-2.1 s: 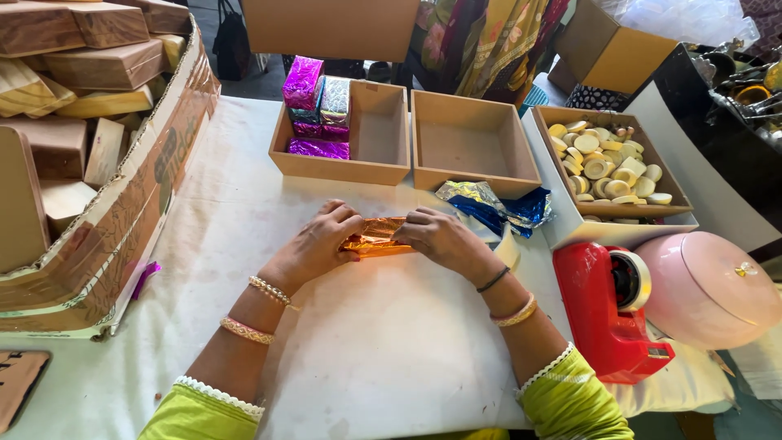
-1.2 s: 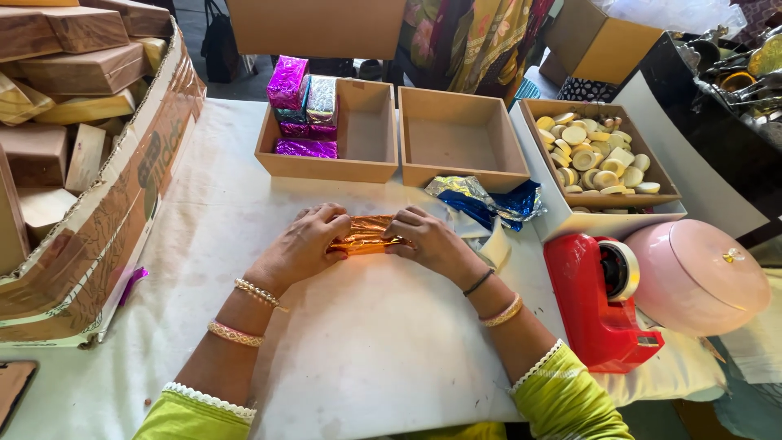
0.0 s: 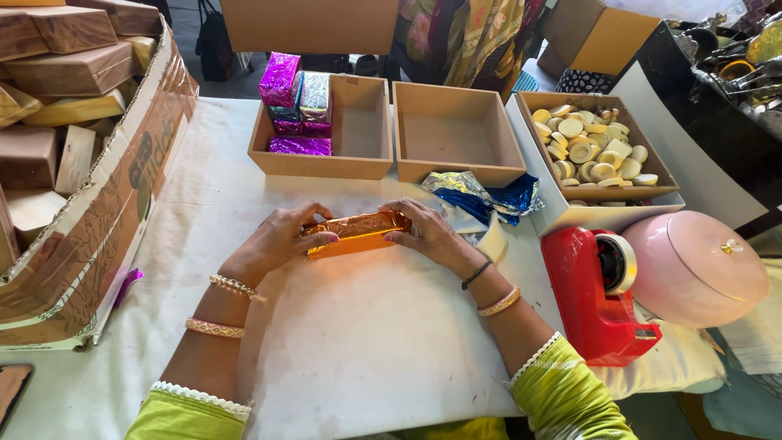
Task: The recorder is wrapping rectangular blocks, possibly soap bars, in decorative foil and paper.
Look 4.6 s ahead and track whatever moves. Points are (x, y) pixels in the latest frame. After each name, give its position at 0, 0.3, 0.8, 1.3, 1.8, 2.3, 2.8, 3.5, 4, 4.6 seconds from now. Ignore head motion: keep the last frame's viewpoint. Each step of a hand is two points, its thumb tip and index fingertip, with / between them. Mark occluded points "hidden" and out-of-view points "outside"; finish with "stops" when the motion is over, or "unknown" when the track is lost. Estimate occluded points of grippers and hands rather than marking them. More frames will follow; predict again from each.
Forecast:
left hand: (335, 235)/(326, 218) (333, 252)/(332, 221) (339, 244)/(347, 218) (347, 247)/(344, 219) (344, 245)/(350, 227) (340, 236)/(340, 229) (343, 231)/(338, 226) (339, 230)/(343, 220) stops
right hand: (386, 238)/(381, 210) (387, 242)/(379, 211) (394, 239)/(391, 217) (389, 247)/(386, 223) (373, 246)/(363, 231) (387, 240)/(383, 232) (378, 243)/(357, 226) (369, 239)/(359, 227) (367, 238)/(353, 227) (362, 239)/(350, 228)

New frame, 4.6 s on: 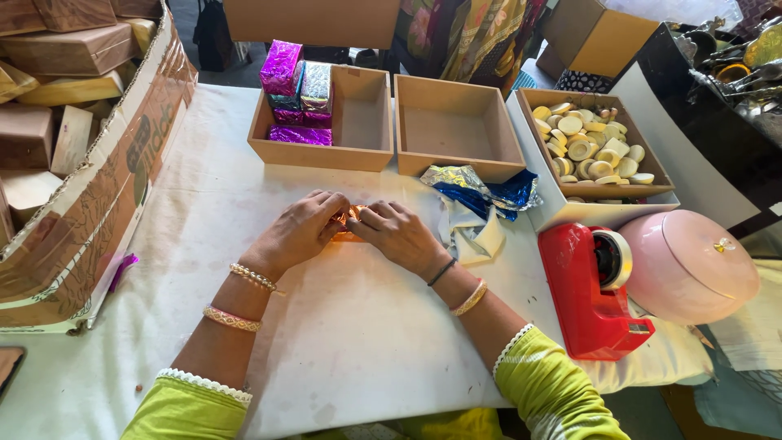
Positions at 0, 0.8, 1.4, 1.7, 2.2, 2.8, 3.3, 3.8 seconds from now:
block wrapped in orange foil: (349, 222) (358, 223) (360, 215) (364, 218) (371, 219) (371, 219) (362, 219) (363, 220)
left hand: (343, 223)/(343, 209) (337, 211)/(343, 201) (349, 224)/(344, 199) (346, 225)/(341, 199) (349, 227)/(357, 218) (344, 232)/(370, 209) (348, 230)/(360, 203) (345, 229)/(358, 202)
right hand: (364, 231)/(353, 220) (381, 218)/(390, 215) (376, 222)/(382, 196) (377, 216)/(388, 201) (379, 208)/(384, 204) (387, 196)/(391, 189) (371, 233)/(373, 211) (371, 246)/(375, 205)

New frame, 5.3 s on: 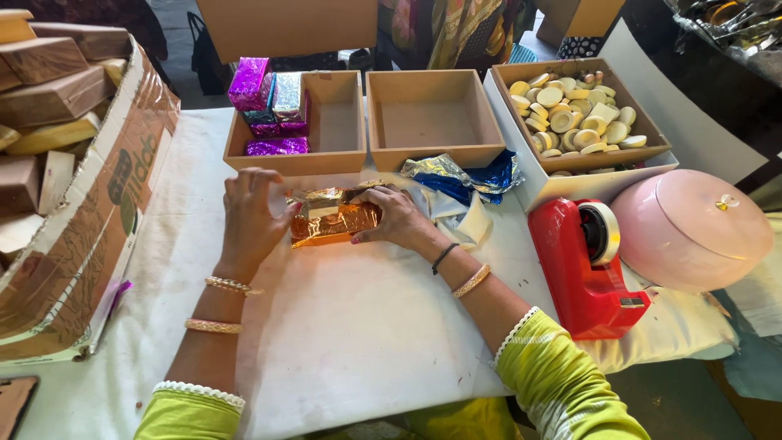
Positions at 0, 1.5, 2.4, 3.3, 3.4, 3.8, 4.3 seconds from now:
block wrapped in orange foil: (337, 220) (347, 218) (353, 220) (344, 221) stops
left hand: (298, 206)/(280, 187) (330, 237)/(326, 223) (330, 237)/(327, 223) (331, 236)/(329, 225) (330, 236)/(330, 222) stops
right hand: (355, 242)/(356, 201) (351, 247)/(355, 177) (384, 205)/(385, 197) (357, 236)/(349, 220) (356, 234)/(352, 223) (351, 234)/(349, 220) (349, 235)/(341, 226)

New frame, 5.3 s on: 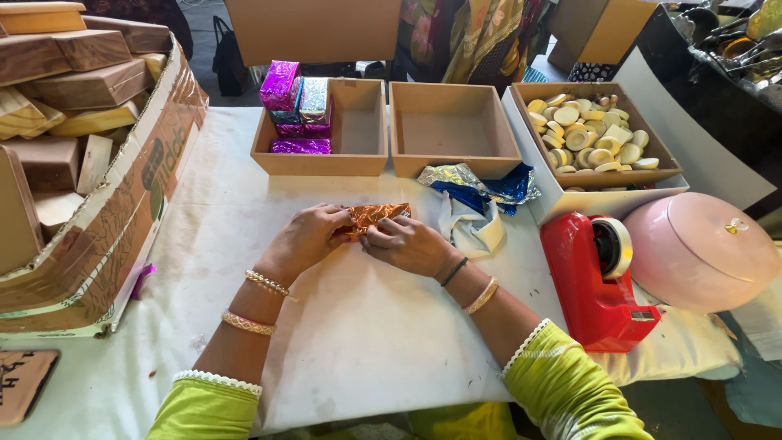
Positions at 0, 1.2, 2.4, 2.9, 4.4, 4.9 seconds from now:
block wrapped in orange foil: (367, 221) (372, 222) (380, 193) (398, 181) (388, 204) (389, 209)
left hand: (353, 237)/(349, 223) (357, 240)/(349, 225) (374, 223)/(377, 174) (398, 204)/(381, 147) (393, 200)/(391, 159) (401, 192)/(390, 180)
right hand: (378, 249)/(365, 243) (385, 238)/(400, 224) (405, 188)/(417, 174) (397, 198)/(403, 172) (403, 182)/(395, 168) (409, 184)/(407, 178)

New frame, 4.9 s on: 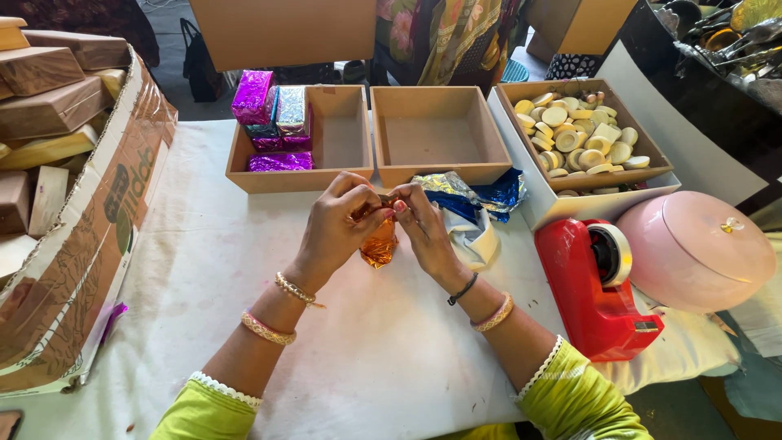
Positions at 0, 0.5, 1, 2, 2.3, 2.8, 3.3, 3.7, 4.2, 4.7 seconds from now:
left hand: (389, 214)/(377, 202) (383, 208)/(377, 200) (385, 217)/(378, 183) (379, 201)/(375, 187) (374, 199)/(375, 189) (369, 216)/(354, 199) (362, 214)/(350, 195) (364, 211)/(349, 207) (368, 217)/(365, 212) (376, 218)/(371, 214)
right hand: (397, 204)/(395, 197) (381, 223)/(389, 197) (393, 213)/(396, 198) (381, 224)/(383, 214) (380, 224)/(381, 213) (386, 221)/(379, 211) (387, 228)/(375, 217) (391, 224)/(387, 206) (397, 219)/(392, 198) (392, 218)/(395, 197)

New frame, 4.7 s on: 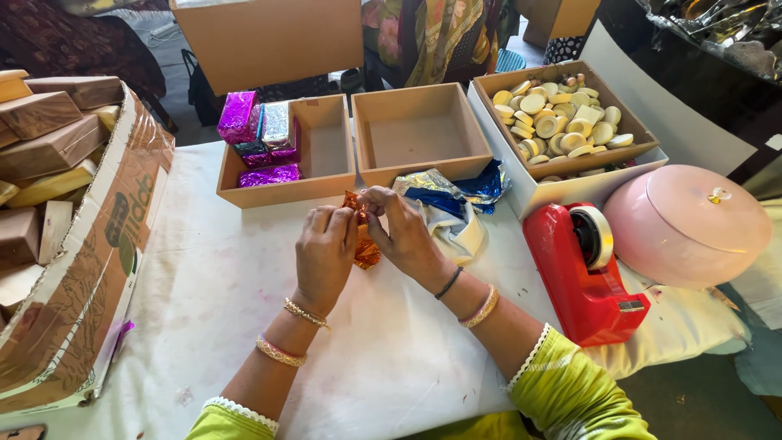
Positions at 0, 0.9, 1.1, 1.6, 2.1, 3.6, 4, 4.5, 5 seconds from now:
left hand: (354, 216)/(349, 213) (373, 244)/(363, 214) (375, 243)/(365, 219) (376, 244)/(368, 218) (370, 235)/(362, 215) (351, 210)/(356, 204) (353, 209)/(353, 204) (353, 210)/(354, 204) (358, 235)/(357, 213)
right hand: (370, 215)/(369, 195) (364, 198)/(356, 179) (368, 185)/(363, 170) (372, 177)/(371, 163) (372, 198)/(369, 175) (368, 206)/(363, 197) (364, 208)/(363, 197) (368, 210)/(368, 199) (378, 213)/(366, 202)

